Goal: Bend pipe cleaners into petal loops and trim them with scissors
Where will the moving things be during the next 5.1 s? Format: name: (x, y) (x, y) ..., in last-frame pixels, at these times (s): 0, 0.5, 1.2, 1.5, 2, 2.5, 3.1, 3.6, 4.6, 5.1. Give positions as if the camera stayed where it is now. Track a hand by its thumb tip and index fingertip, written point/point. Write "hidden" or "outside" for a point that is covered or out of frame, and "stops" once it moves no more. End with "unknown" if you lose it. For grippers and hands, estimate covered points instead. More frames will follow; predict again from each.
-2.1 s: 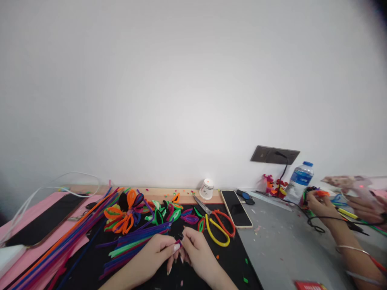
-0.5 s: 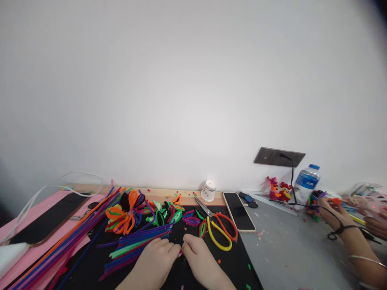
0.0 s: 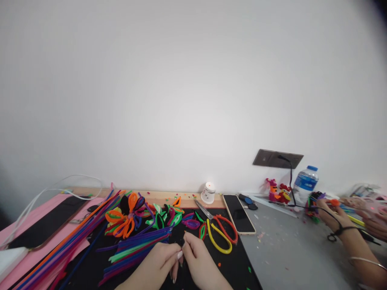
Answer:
scissors with yellow and red handles: (216, 226) (216, 226) (211, 222) (213, 226) (217, 225) (198, 240) (189, 248) (188, 248) (190, 248) (192, 249)
purple pipe cleaner petal: (181, 251) (182, 248) (176, 237) (175, 235) (171, 231) (167, 225) (163, 223) (163, 223) (164, 226) (163, 231)
left hand: (181, 250)/(175, 278) (183, 248)/(180, 271) (175, 238)/(177, 252) (175, 237)/(176, 251) (171, 232)/(174, 241) (166, 229)/(169, 235) (158, 228)/(166, 223) (157, 228)/(165, 223) (165, 226)/(162, 243) (164, 230)/(159, 244)
right hand: (183, 242)/(183, 254) (182, 242)/(183, 257) (215, 219)/(213, 215) (223, 233)/(220, 221) (215, 225)/(220, 226) (190, 245)/(198, 242) (185, 256)/(194, 248) (185, 259)/(194, 250) (186, 259)/(198, 257) (186, 265)/(199, 256)

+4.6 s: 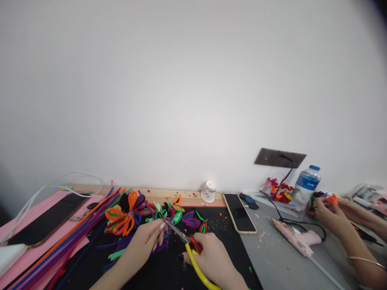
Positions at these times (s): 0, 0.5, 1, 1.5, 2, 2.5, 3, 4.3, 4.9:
scissors with yellow and red handles: (190, 246) (192, 248) (192, 246) (191, 246) (190, 246) (193, 242) (193, 239) (200, 235) (198, 236)
purple pipe cleaner petal: (164, 225) (163, 229) (165, 226) (167, 224) (170, 219) (177, 216) (176, 219) (176, 214) (179, 211)
left hand: (165, 224)/(162, 242) (164, 228)/(159, 242) (166, 225)/(163, 238) (160, 232)/(168, 226) (161, 232)/(172, 223) (169, 227)/(175, 225) (174, 217)/(171, 235) (177, 217)/(181, 203) (178, 214)/(182, 212)
right hand: (186, 258)/(198, 256) (186, 264)/(199, 255) (188, 261)/(199, 254) (195, 240)/(200, 238) (191, 255)/(194, 258) (196, 252)/(200, 261) (192, 247)/(199, 253) (235, 222)/(231, 217) (276, 214)/(279, 222)

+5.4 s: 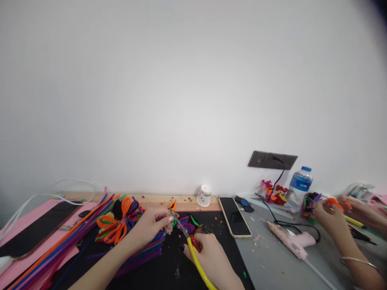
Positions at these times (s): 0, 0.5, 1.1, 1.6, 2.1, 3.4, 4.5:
scissors with yellow and red handles: (190, 242) (192, 243) (198, 244) (197, 240) (200, 234) (195, 237) (191, 249)
purple pipe cleaner petal: (169, 219) (163, 229) (170, 236) (179, 215) (177, 209) (175, 212) (163, 230)
left hand: (174, 217)/(171, 229) (175, 219)/(171, 226) (181, 221)/(177, 226) (179, 212)/(176, 221) (176, 208)/(178, 215) (175, 210)/(172, 223) (166, 231)/(164, 237)
right hand: (191, 244)/(194, 246) (189, 252)/(196, 255) (187, 255)/(199, 252) (189, 244)/(195, 238) (195, 233)/(197, 237) (190, 242)/(197, 247) (185, 265)/(198, 254)

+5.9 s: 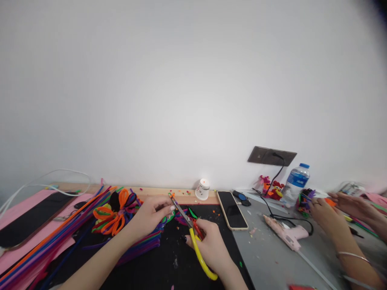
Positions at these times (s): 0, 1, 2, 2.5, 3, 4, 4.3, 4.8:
right hand: (190, 238)/(198, 240) (190, 236)/(196, 232) (187, 238)/(194, 236) (187, 237)/(197, 238) (187, 237)/(194, 234) (187, 237)/(195, 244) (187, 237)/(194, 244) (187, 238)/(194, 233)

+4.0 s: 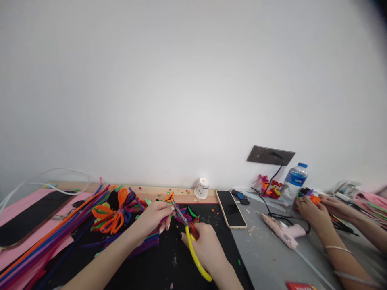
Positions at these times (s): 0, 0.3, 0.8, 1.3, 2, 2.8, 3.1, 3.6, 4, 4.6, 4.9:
scissors with yellow and red handles: (189, 231) (188, 231) (189, 227) (189, 229) (206, 217) (212, 222) stops
purple pipe cleaner petal: (171, 212) (170, 213) (172, 211) (173, 212) (175, 209) (189, 226) (188, 231) (186, 229) (187, 227) stops
left hand: (177, 207)/(174, 217) (177, 207)/(174, 217) (176, 205)/(173, 215) (177, 207)/(173, 217) (177, 206)/(179, 211) (188, 223)/(187, 224) (190, 231)/(187, 241) (188, 226)/(184, 239) (189, 229)/(188, 237) (189, 230)/(183, 238) (188, 230)/(182, 236)
right hand: (186, 235)/(194, 242) (186, 235)/(193, 242) (186, 236)/(193, 231) (187, 233)/(196, 236) (210, 223)/(210, 221) (194, 220)/(197, 233) (190, 224)/(191, 235) (190, 224)/(191, 235) (190, 221)/(187, 229) (190, 223)/(191, 232) (190, 223)/(193, 232)

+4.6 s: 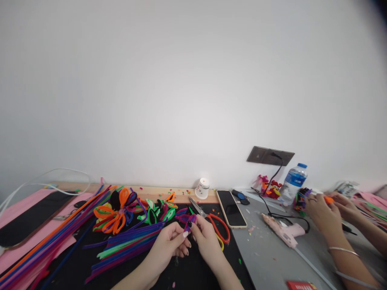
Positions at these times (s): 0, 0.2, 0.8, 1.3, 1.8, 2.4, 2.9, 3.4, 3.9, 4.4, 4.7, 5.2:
purple pipe cleaner petal: (189, 225) (190, 224) (190, 224) (190, 223) (191, 223) (192, 229) (187, 236) (188, 239) (188, 239) (188, 239) (189, 240) (185, 231)
right hand: (192, 223)/(193, 232) (192, 223)/(194, 232) (192, 223)/(194, 232) (193, 221)/(190, 229) (193, 219)/(190, 224) (196, 218)/(198, 229) (191, 221)/(194, 230) (191, 223)/(194, 231) (191, 221)/(194, 231) (192, 221)/(195, 230) (191, 221)/(196, 232) (191, 222)/(192, 229)

